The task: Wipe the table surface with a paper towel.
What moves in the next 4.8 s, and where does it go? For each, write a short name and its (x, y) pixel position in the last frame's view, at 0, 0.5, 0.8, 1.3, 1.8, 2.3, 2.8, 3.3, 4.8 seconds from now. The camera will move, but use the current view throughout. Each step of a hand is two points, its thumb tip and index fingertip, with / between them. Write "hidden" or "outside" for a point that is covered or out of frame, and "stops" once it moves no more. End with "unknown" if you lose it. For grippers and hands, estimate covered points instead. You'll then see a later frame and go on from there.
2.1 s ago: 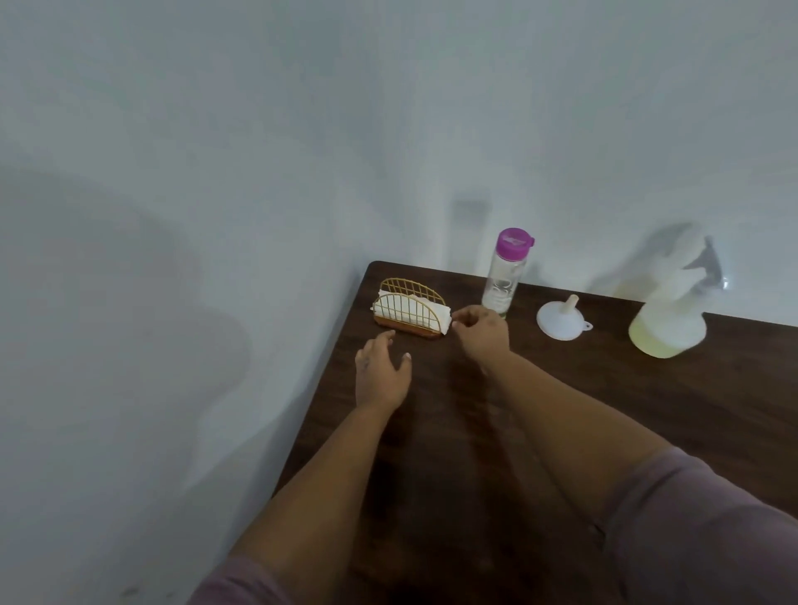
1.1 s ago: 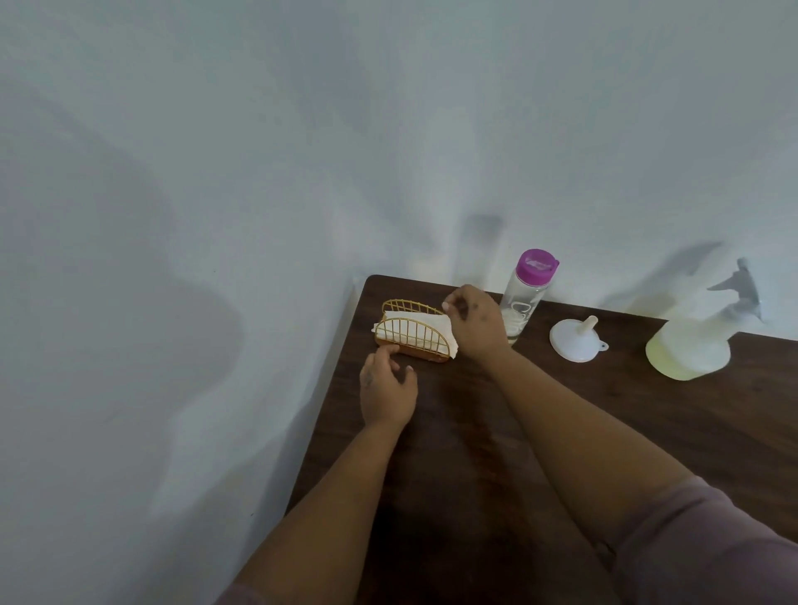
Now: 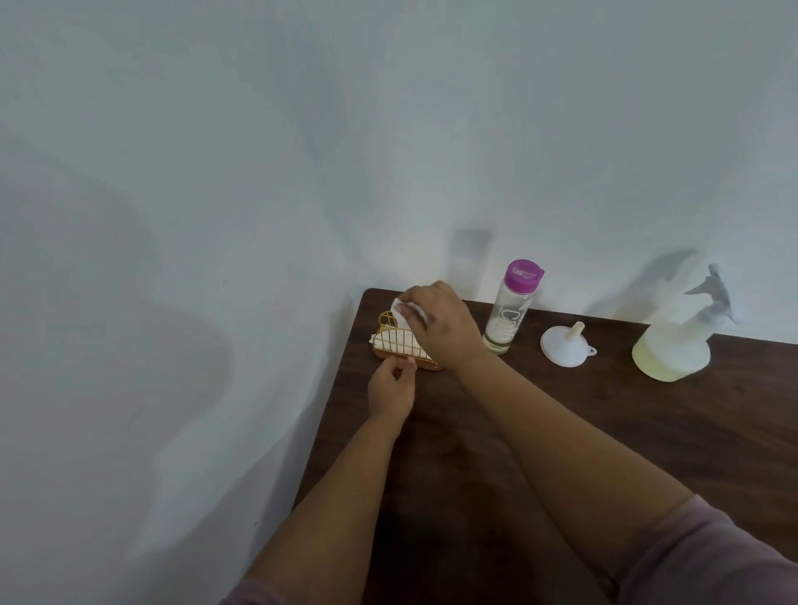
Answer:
white paper towel: (403, 314) (486, 399) (584, 533) outside (797, 579) (555, 510) (600, 502) (475, 470) outside
left hand: (408, 358)/(414, 368) (478, 403)/(473, 395) (606, 522)/(595, 522) (651, 595)/(641, 595) (602, 574)/(601, 567) (521, 511)/(521, 500) (506, 485)/(503, 472) (467, 469)/(459, 454) outside
right hand: (402, 304)/(404, 301) (530, 374)/(521, 368) (596, 548)/(588, 518) outside outside/(793, 560) (545, 572)/(554, 501) (579, 514)/(606, 469) (465, 507)/(465, 451) outside

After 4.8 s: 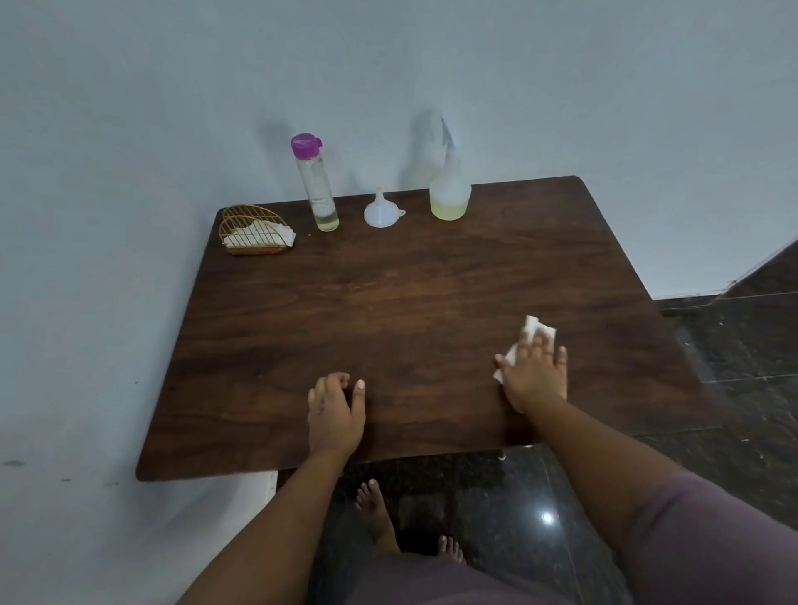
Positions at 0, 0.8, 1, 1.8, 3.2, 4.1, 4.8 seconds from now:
white paper towel: (530, 339) (525, 308) (364, 319) (333, 269) (510, 293) (330, 286) (365, 329)
left hand: (357, 381)/(347, 382) (369, 325)/(352, 316) (373, 308)/(360, 303) (337, 262)/(329, 271) (366, 321)/(355, 320) (284, 302)/(286, 312) (307, 342)/(306, 349)
right hand: (500, 354)/(528, 329) (471, 325)/(514, 310) (352, 375)/(350, 334) (331, 312)/(321, 285) (515, 295)/(522, 280) (328, 309)/(335, 306) (362, 346)/(359, 335)

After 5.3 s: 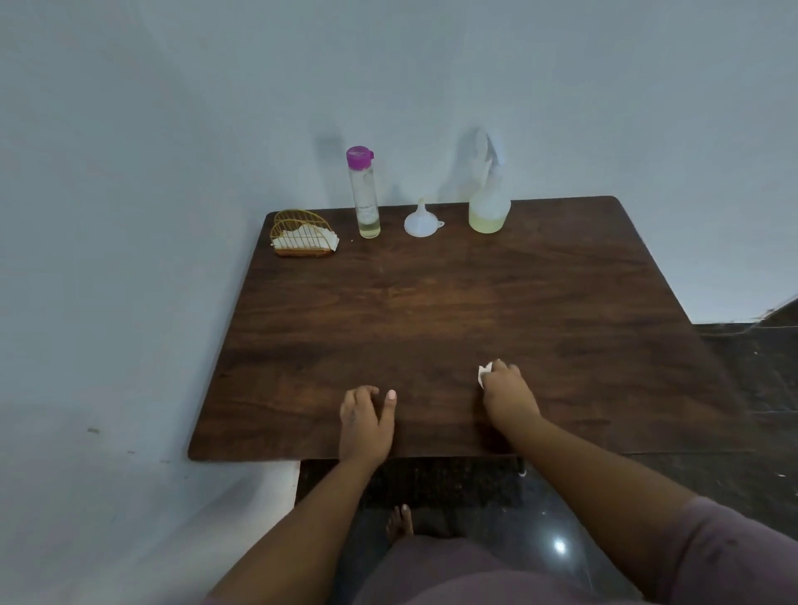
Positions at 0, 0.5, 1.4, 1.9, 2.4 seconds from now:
white paper towel: (484, 373) (456, 381) (661, 280) (738, 292) (680, 280)
left hand: (389, 392)/(377, 393) (432, 356)/(424, 363) (639, 280)/(630, 273) (690, 256)/(690, 250) (679, 248)/(671, 242)
right hand: (489, 377)/(484, 374) (456, 387)/(453, 381) (644, 282)/(659, 282) (742, 288)/(739, 290) (704, 270)/(701, 267)

